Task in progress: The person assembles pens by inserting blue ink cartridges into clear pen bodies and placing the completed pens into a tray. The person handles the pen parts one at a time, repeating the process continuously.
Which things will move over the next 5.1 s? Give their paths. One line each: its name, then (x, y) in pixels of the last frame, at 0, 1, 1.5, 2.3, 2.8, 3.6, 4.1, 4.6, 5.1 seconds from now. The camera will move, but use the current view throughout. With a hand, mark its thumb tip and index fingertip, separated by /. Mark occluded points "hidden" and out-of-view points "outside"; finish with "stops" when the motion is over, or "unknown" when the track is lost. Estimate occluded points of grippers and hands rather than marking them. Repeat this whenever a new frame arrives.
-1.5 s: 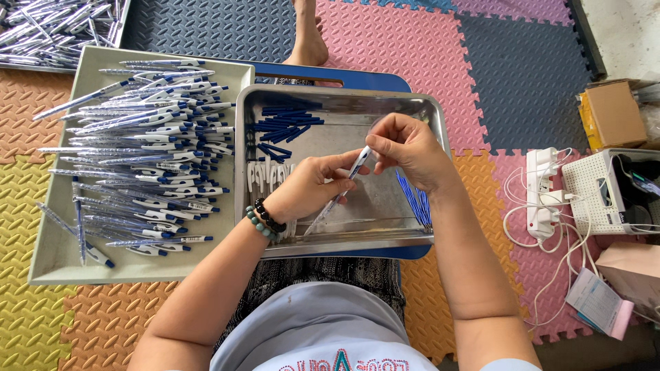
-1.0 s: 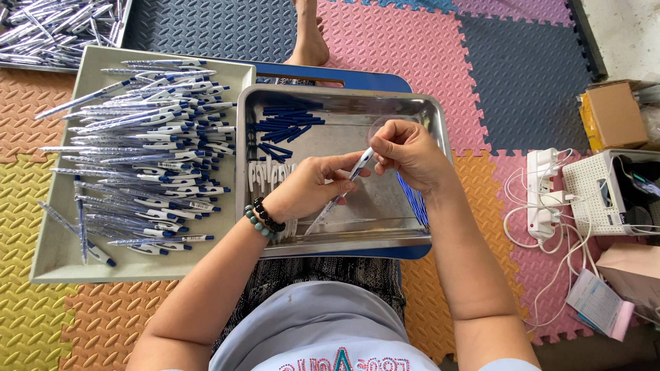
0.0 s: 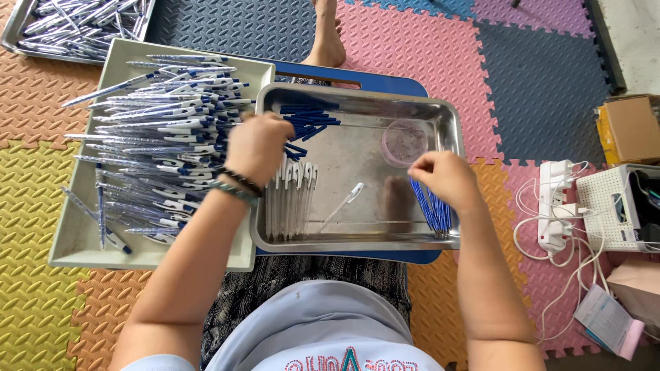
clear pen with white clip: (342, 207) (349, 201) (357, 179) (360, 176) (362, 174) stops
thin blue ink cartridge: hidden hidden hidden hidden hidden hidden hidden (409, 185) (411, 136)
left hand: (276, 135)/(292, 139) (347, 210)/(343, 198) (363, 181)/(361, 168) (362, 179)/(364, 164) (365, 177)/(366, 162) (366, 176)/(369, 160) stops
right hand: (411, 174)/(410, 170) (400, 146)/(405, 142) (414, 125)/(418, 125) (405, 128)/(415, 118) (391, 129)/(400, 117) (406, 172)/(409, 166) (400, 182)/(409, 175) (402, 175)/(402, 173) (444, 114)/(461, 106)

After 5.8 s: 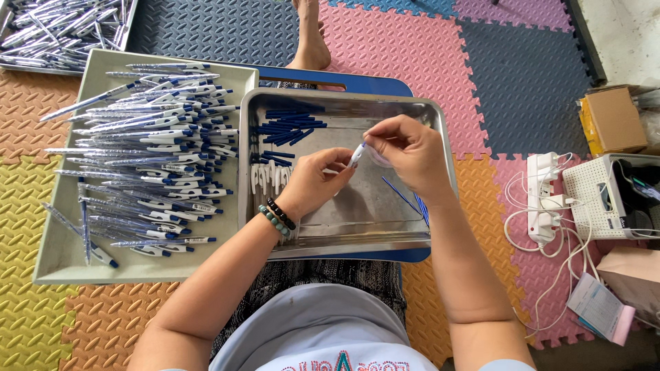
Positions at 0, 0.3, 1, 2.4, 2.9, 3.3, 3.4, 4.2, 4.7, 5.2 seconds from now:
clear pen with white clip: (348, 170) (317, 129) (320, 142) (342, 168) (345, 166) (343, 165) (343, 166) (344, 167) stops
dark blue pen plunger: hidden hidden (342, 142) (375, 137) (370, 135) (365, 141) (365, 140) hidden hidden hidden
left hand: (352, 172)/(356, 155) (322, 134)/(321, 114) (329, 143)/(323, 126) (348, 171)/(354, 152) (349, 167)/(354, 150) (346, 167)/(350, 146) (346, 168)/(350, 147) (347, 169)/(353, 149) (349, 171)/(356, 152) (349, 173)/(356, 154)
right hand: (366, 137)/(373, 132) (332, 137)/(330, 132) (340, 150)/(333, 138) (371, 136)/(378, 121) (364, 141)/(369, 129) (366, 135)/(365, 135) (366, 136)/(365, 137) (366, 138)/(373, 148) (366, 140)/(373, 147) (365, 138)/(379, 150)

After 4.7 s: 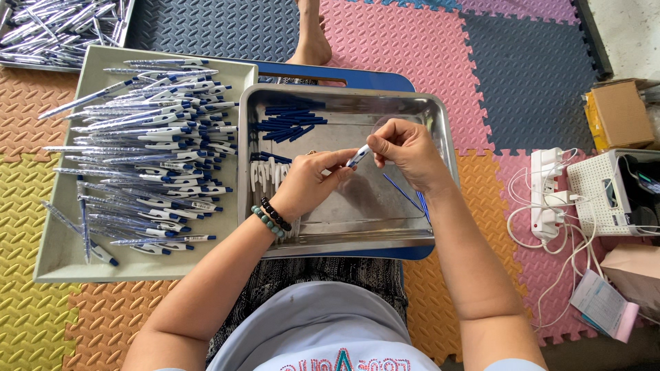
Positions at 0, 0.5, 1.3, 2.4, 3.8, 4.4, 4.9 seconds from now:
clear pen with white clip: (345, 167) (346, 168) (155, 106) hidden hidden hidden hidden
thin blue ink cartridge: (402, 193) (402, 193) (402, 193) (402, 193) (402, 193) (388, 188) (396, 137)
left hand: (349, 169)/(356, 149) (349, 171)/(356, 151) (162, 105)/(171, 101) (307, 179)/(288, 163) (358, 168)/(362, 154) (355, 166)/(360, 153) (358, 177)/(364, 162)
right hand: (366, 137)/(373, 144) (365, 136)/(379, 147) (402, 144)/(396, 145) (391, 185)/(394, 182) (360, 151)/(367, 142) (388, 186)/(389, 187) (407, 127)/(427, 106)

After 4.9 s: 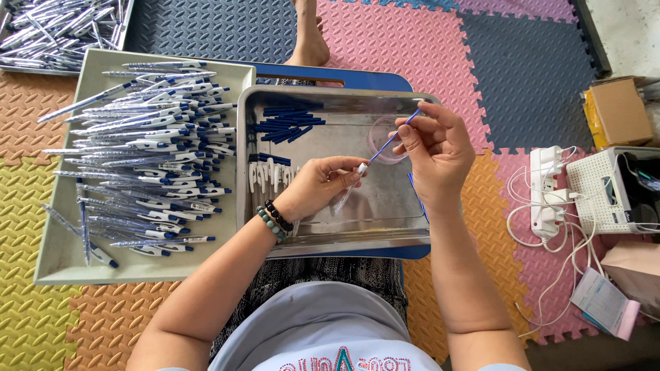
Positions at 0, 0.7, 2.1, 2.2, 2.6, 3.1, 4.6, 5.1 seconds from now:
clear pen with white clip: (350, 187) (331, 163) (335, 177) (338, 180) (339, 180) (343, 180) (142, 121) (118, 141)
dark blue pen plunger: hidden hidden (367, 130) (366, 133) (361, 135) (359, 146) hidden hidden
left hand: (356, 177)/(362, 162) (333, 153)/(341, 134) (342, 161)/(346, 146) (344, 163)/(347, 149) (345, 166)/(350, 153) (347, 170)/(353, 156) (169, 118)/(174, 108) (292, 184)/(273, 174)
right hand: (405, 126)/(424, 106) (350, 131)/(351, 125) (362, 132)/(360, 126) (362, 134)/(368, 114) (355, 140)/(365, 116) (357, 142)/(357, 131) (373, 148)/(373, 142) (416, 168)/(417, 168)

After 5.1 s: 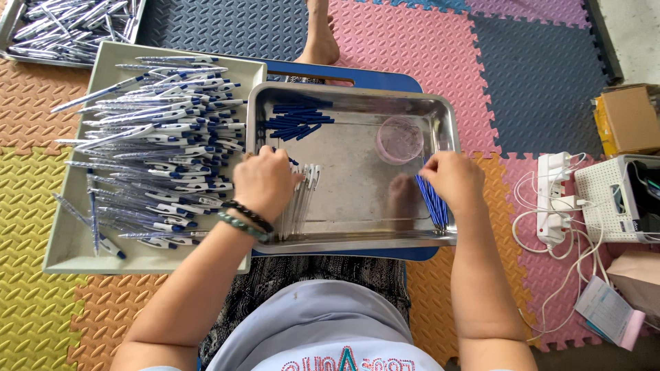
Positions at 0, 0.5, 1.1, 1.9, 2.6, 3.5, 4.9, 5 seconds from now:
thin blue ink cartridge: hidden hidden hidden hidden (415, 199) (406, 150) hidden hidden
left hand: (300, 183)/(282, 172) (290, 179)/(283, 172) (297, 186)/(294, 174) (362, 192)/(365, 179) (365, 191)/(366, 168) (366, 195)/(371, 178) (356, 184)/(356, 165) (357, 186)/(357, 166)
right hand: (425, 171)/(426, 171) (418, 165)/(418, 160) (396, 156)/(396, 148) (373, 183)/(377, 174) (413, 189)/(412, 183) (413, 143)/(440, 120) (373, 130)/(381, 117) (371, 135)/(381, 119)

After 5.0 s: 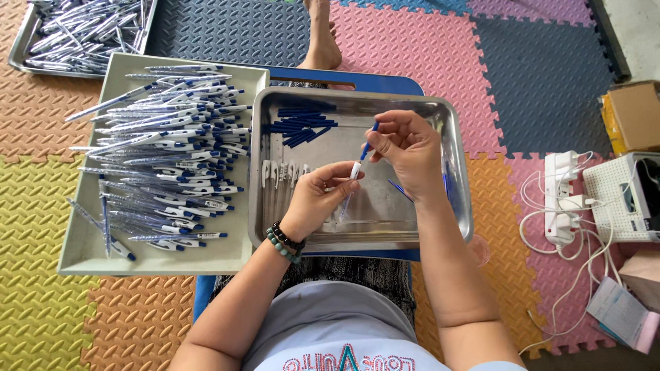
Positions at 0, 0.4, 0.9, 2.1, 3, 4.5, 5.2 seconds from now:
clear pen with white clip: (349, 190) (350, 191) (353, 195) (353, 208) (350, 214) hidden hidden
dark blue pen plunger: (369, 141) (366, 151) (363, 160) hidden hidden hidden hidden
left hand: (357, 184)/(356, 165) (357, 186)/(358, 166) (358, 185)/(362, 169) (363, 193)/(368, 178) (361, 195)/(367, 183) (303, 187)/(296, 177) (354, 179)/(353, 163)
right hand: (368, 133)/(378, 118) (362, 148)/(372, 135) (362, 157)/(361, 149) (361, 172)/(367, 173) (362, 168)/(373, 172) (411, 144)/(410, 141) (389, 136)/(399, 129)

